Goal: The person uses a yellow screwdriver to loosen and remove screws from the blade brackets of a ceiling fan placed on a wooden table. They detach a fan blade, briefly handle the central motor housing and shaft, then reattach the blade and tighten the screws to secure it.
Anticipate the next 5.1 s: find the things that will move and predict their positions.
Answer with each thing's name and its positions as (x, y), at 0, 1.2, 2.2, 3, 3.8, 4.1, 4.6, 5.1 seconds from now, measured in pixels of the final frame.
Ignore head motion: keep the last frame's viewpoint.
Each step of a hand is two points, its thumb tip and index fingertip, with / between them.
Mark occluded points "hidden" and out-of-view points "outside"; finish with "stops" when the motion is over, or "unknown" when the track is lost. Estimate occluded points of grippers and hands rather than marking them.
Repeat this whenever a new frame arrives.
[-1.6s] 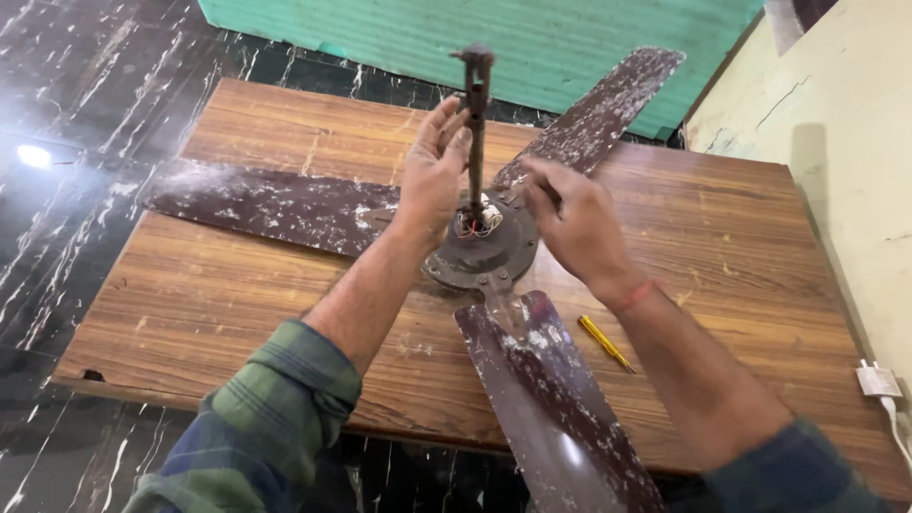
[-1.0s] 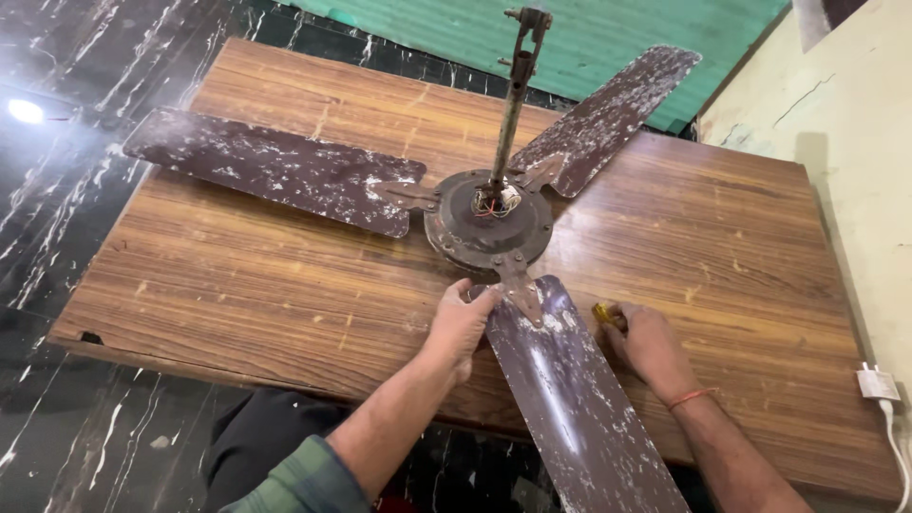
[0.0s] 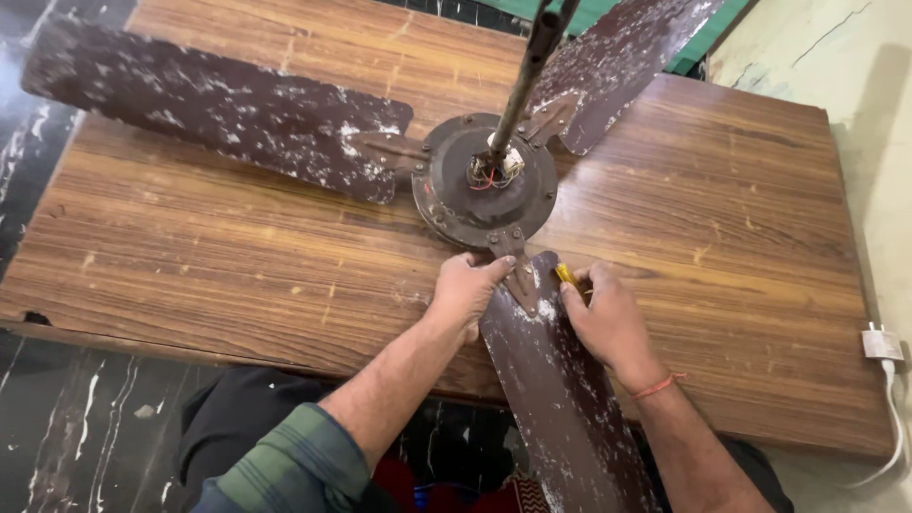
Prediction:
yellow screwdriver: (567, 278) (546, 199) (542, 206) stops
left hand: (513, 257)/(504, 257) (497, 242)/(475, 220) (488, 244)/(468, 221) stops
right hand: (568, 284)/(580, 280) (557, 208)/(570, 172) (549, 212)/(559, 178) (555, 208)/(571, 183) (548, 213)/(563, 191) (553, 207)/(557, 189) (555, 207)/(555, 181) (547, 211)/(559, 185)

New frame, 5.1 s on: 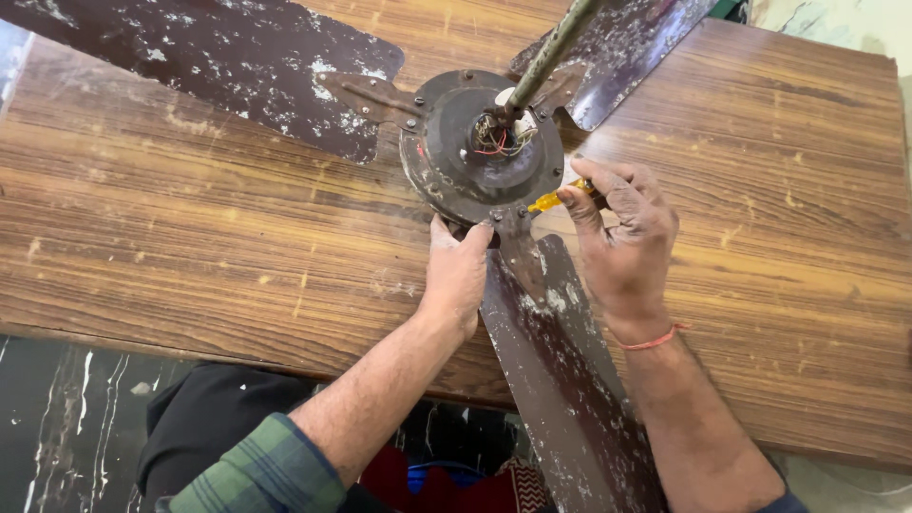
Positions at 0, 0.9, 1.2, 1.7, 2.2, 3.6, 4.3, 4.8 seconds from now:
left hand: (487, 223)/(468, 198) (487, 225)/(466, 201) (487, 225)/(465, 198) (487, 225)/(467, 200) (484, 222)/(470, 204) (550, 214)/(547, 184) (539, 200)/(550, 175) (544, 200)/(549, 174)

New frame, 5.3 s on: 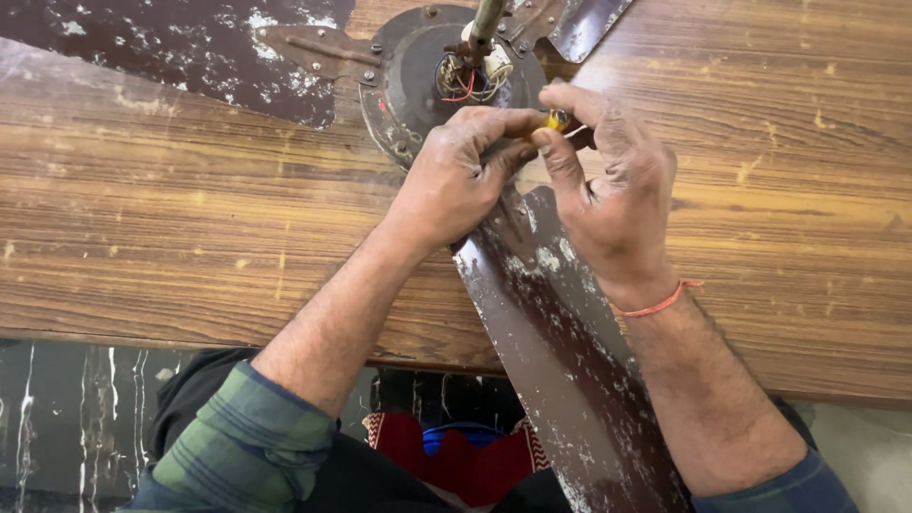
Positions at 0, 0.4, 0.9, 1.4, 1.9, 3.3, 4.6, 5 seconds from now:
yellow screwdriver: (546, 128) (540, 129) (540, 128) (530, 128) (515, 141) (513, 142) (519, 135) (522, 136)
left hand: (532, 149)/(539, 117) (530, 151)/(537, 120) (527, 147)/(536, 119) (519, 140)/(533, 110) (501, 147)/(522, 123) (497, 148)/(518, 125) (507, 148)/(523, 132) (521, 154)/(507, 141)
right hand: (543, 131)/(551, 107) (542, 131)/(546, 106) (540, 134)/(542, 105) (543, 136)/(551, 107) (529, 146)/(529, 118) (525, 147)/(527, 120) (521, 150)/(526, 107) (523, 155)/(528, 106)

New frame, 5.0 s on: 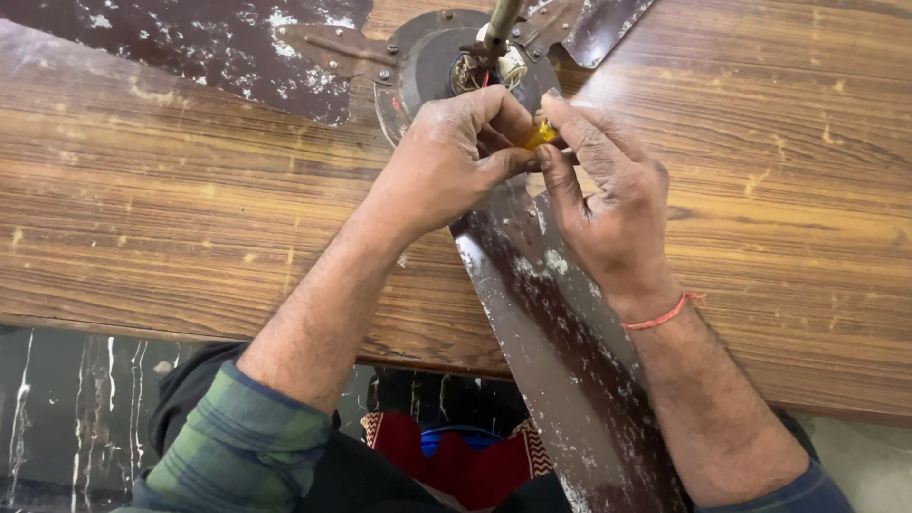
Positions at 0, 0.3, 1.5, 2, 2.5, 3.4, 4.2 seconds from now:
yellow screwdriver: (539, 137) (532, 129) (526, 127) (525, 127) (530, 130) (521, 112) (523, 114)
left hand: (536, 155)/(522, 141) (537, 148)/(526, 122) (515, 142)/(536, 128) (511, 151)/(534, 119) (524, 153)/(525, 126) (515, 133)/(533, 100) (519, 139)/(530, 113)
right hand: (539, 155)/(546, 106) (538, 158)/(551, 95) (548, 154)/(542, 105) (547, 158)/(543, 100) (551, 158)/(548, 100) stops

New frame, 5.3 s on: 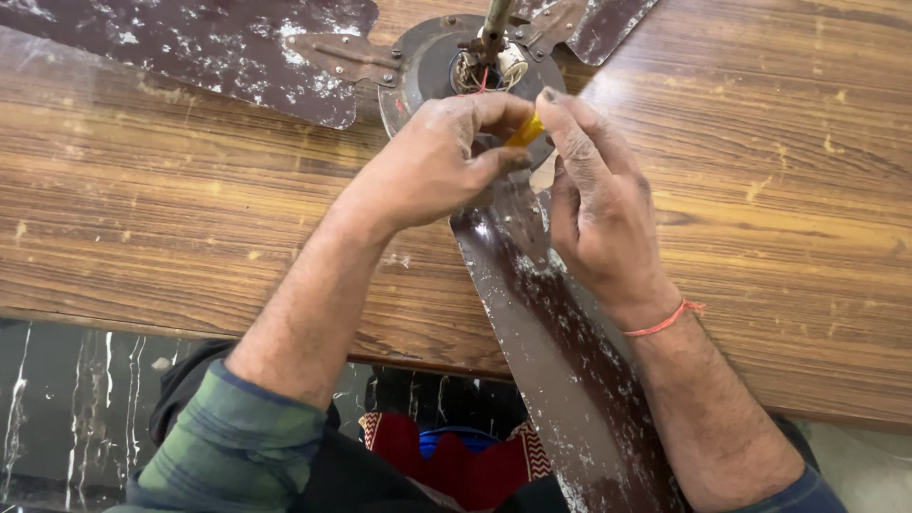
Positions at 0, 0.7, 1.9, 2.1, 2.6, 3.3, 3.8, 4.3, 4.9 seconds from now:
yellow screwdriver: (526, 133) (523, 130) (517, 140) (515, 139) (520, 137) (523, 133) (518, 130) (514, 114) (518, 127)
left hand: (527, 158)/(535, 129) (513, 154)/(532, 126) (534, 162)/(498, 140) (529, 162)/(505, 138) (503, 155)/(515, 138) (508, 147)/(522, 122) (498, 145)/(518, 126) (502, 133)/(525, 114) (519, 151)/(503, 131)
right hand: (565, 163)/(544, 101) (562, 169)/(538, 104) (553, 171)/(534, 105) (557, 174)/(533, 104) (556, 173)/(536, 104) (556, 172)/(543, 99) (556, 178)/(538, 102) stops

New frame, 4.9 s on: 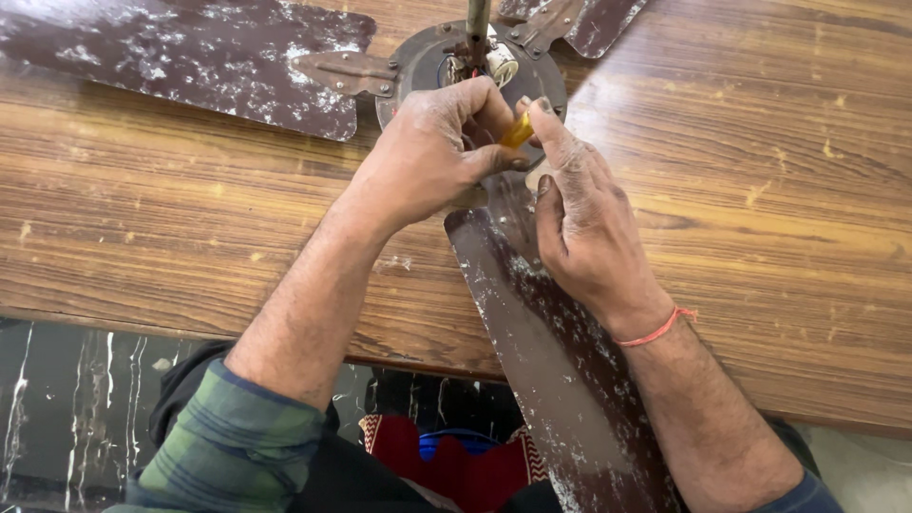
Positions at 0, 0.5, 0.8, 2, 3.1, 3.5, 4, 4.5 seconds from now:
left hand: (518, 156)/(502, 137) (509, 145)/(532, 126) (519, 157)/(520, 139) (521, 161)/(513, 133) (514, 142)/(505, 126) (526, 156)/(502, 137) (505, 145)/(528, 121) (520, 161)/(517, 144)

